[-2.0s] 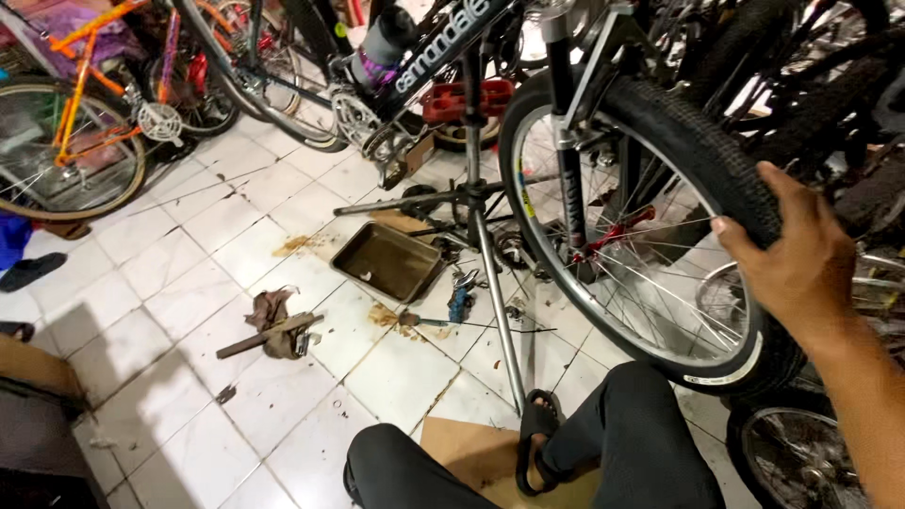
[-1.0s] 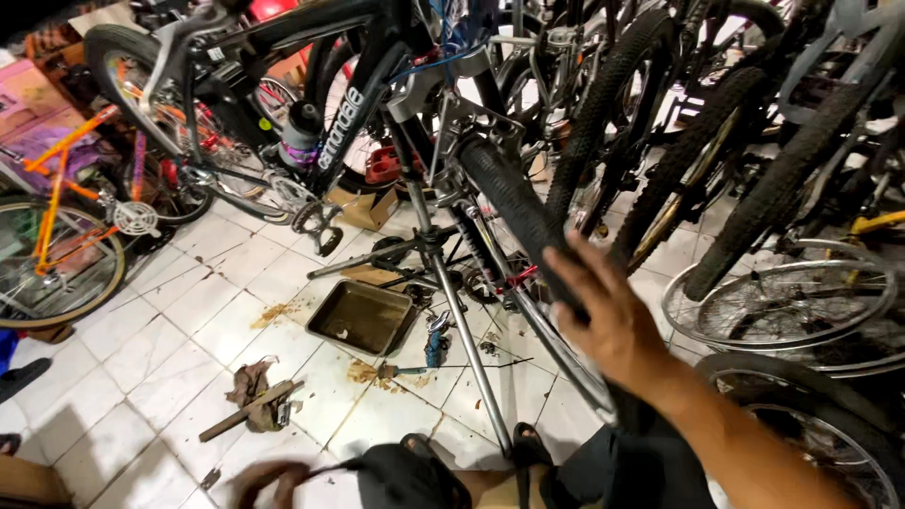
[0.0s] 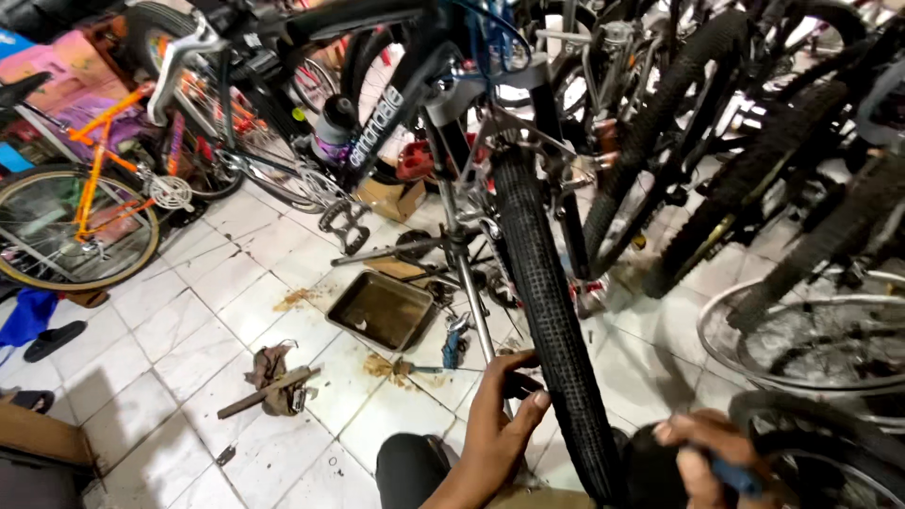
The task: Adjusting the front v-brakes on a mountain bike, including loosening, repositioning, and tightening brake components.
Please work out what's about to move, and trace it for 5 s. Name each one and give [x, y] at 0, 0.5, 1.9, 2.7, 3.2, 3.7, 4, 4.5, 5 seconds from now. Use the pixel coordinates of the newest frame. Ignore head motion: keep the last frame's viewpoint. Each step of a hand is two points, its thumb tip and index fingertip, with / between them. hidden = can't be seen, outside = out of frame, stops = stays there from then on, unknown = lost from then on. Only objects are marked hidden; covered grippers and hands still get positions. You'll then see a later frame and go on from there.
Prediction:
bicycle front wheel with black tire and red hub: [549, 308] [575, 309] [583, 302] [581, 310] [573, 310] [552, 304] [540, 306] stops
blue T-handle hex wrench: [724, 468] [682, 386] [690, 230] [655, 221] [639, 214] [606, 200] [598, 198] [595, 200] [583, 223]
left hand: [540, 384]/[536, 355] [554, 298]/[562, 264] [577, 172]/[574, 171] [581, 176]/[572, 175] [583, 194]/[577, 186] [553, 185]/[540, 173] [555, 207]/[500, 182] [545, 204]/[491, 183] [534, 201]/[484, 180]
right hand: [684, 453]/[675, 418] [681, 395]/[678, 345] [689, 245]/[684, 221] [673, 252]/[675, 249] [626, 210]/[620, 201] [586, 206]/[586, 208] [580, 205]/[585, 210] [575, 204]/[580, 211] [565, 229]/[567, 242]

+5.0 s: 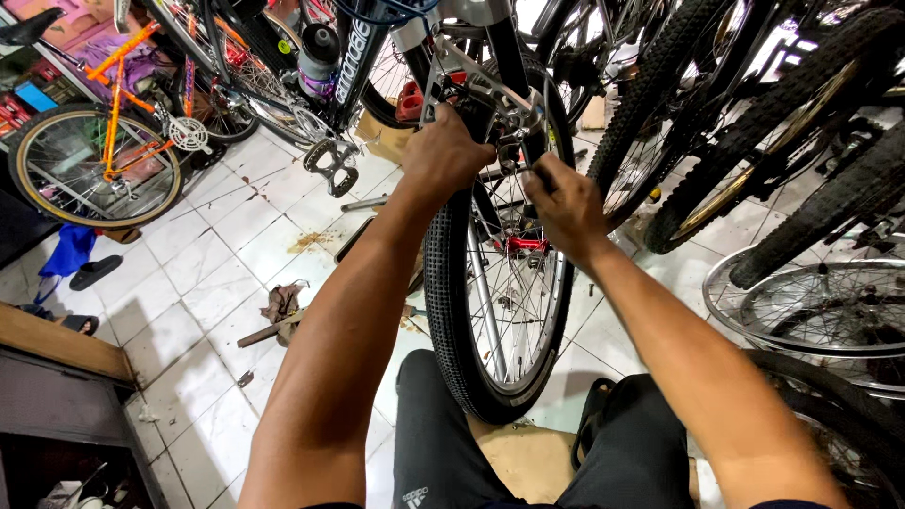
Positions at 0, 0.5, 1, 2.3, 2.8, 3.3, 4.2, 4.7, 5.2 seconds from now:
bicycle front wheel with black tire and red hub: [501, 254] [492, 255] [557, 232] [567, 246] [504, 248] [479, 240] stops
blue T-handle hex wrench: [546, 170] [547, 150] [573, 117] [576, 126] [555, 155] [550, 153] [549, 142] [638, 268] [544, 224]
left hand: [498, 145]/[451, 121] [467, 184]/[450, 150] [531, 159]/[492, 143] [512, 155]/[543, 159] [444, 203]/[450, 179] [524, 168]/[527, 148] [524, 135]/[534, 138] [520, 134]/[536, 132] [528, 135]/[539, 128]
right hand: [527, 175]/[530, 190] [531, 166]/[537, 173] [544, 140]/[556, 137] [554, 141]/[567, 144] [543, 163]/[550, 170] [533, 165]/[541, 173] [541, 175]/[549, 167] [630, 300]/[637, 258] [554, 224]/[543, 202]

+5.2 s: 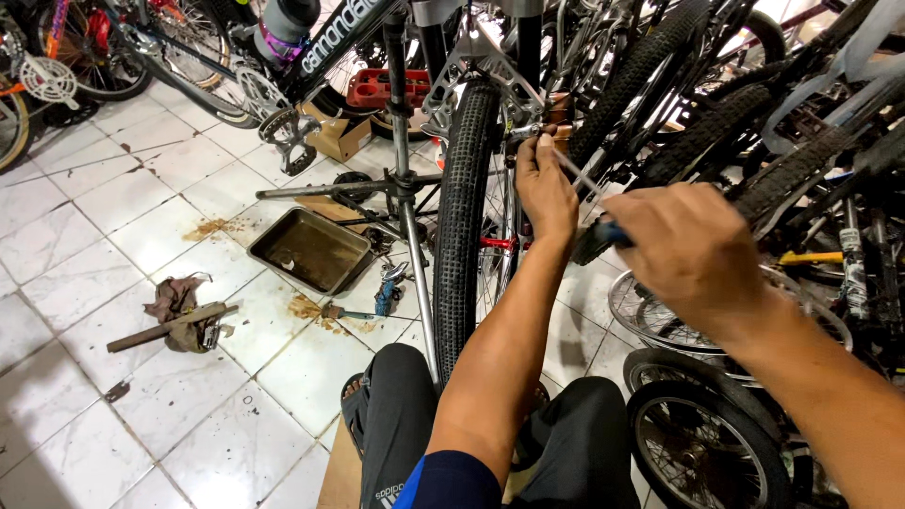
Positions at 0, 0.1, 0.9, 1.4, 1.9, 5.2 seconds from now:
bicycle front wheel with black tire and red hub: [478, 240] [478, 240] [478, 240] [478, 240] [478, 240] [531, 246]
blue T-handle hex wrench: [605, 219] [590, 220] [504, 169] [527, 195] [520, 203] [619, 346]
left hand: [544, 140]/[554, 135] [543, 142]/[550, 136] [552, 135]/[556, 132] [526, 165]/[525, 158] [557, 132]/[548, 124] outside
right hand: [612, 221]/[611, 198] [603, 209]/[590, 198] [520, 184]/[524, 187] [517, 213]/[498, 161] [512, 219]/[509, 180] [607, 363]/[614, 332]

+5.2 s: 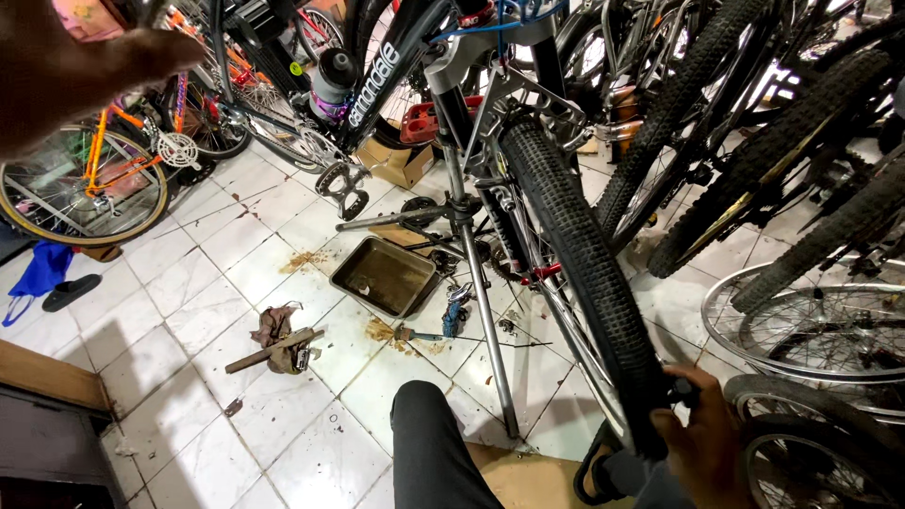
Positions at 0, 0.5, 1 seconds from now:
bicycle front wheel with black tire and red hub: [573, 276] [542, 282] [521, 287]
blue T-handle hex wrench: [679, 389] [669, 418] [665, 415]
right hand: [663, 409]/[674, 371] [662, 426]/[664, 414] [656, 423]/[661, 410]

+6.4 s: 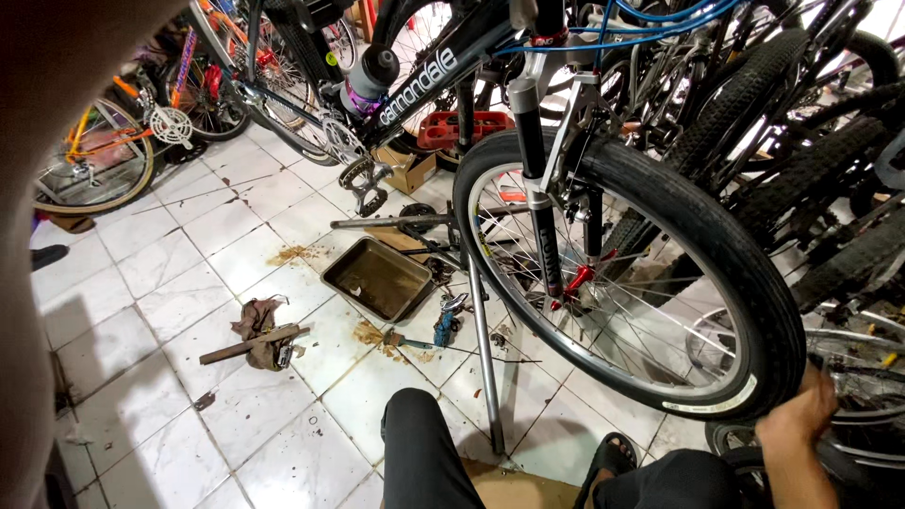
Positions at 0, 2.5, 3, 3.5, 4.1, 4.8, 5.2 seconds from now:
bicycle front wheel with black tire and red hub: [622, 276] [482, 329] [480, 326] [478, 323] [479, 320] [479, 307] [479, 307]
blue T-handle hex wrench: hidden hidden hidden [545, 475] [560, 468] [609, 436] [578, 468]
right hand: [784, 380]/[780, 367] [511, 503]/[502, 476] unknown

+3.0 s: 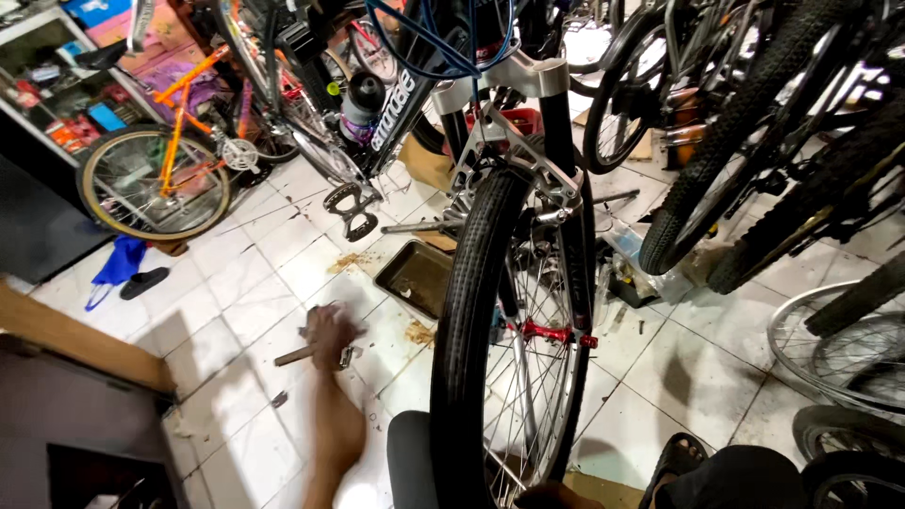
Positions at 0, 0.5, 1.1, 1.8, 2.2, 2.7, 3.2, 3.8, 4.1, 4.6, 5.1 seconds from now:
bicycle front wheel with black tire and red hub: [520, 331] [516, 328] [518, 325] [510, 314] stops
blue T-handle hex wrench: hidden [593, 489] [606, 484] [657, 453] [628, 484] [653, 419] [685, 311] [673, 294] [683, 297] [682, 276] [684, 273]
left hand: [380, 376]/[350, 311] [444, 471]/[387, 422] outside/[687, 508] [590, 406]/[603, 384] [572, 419]/[551, 387] [578, 335]/[596, 329] [570, 251]/[594, 245] [562, 245]/[579, 239] [565, 239]/[584, 238] [499, 264]/[518, 257] [509, 218]/[522, 209]

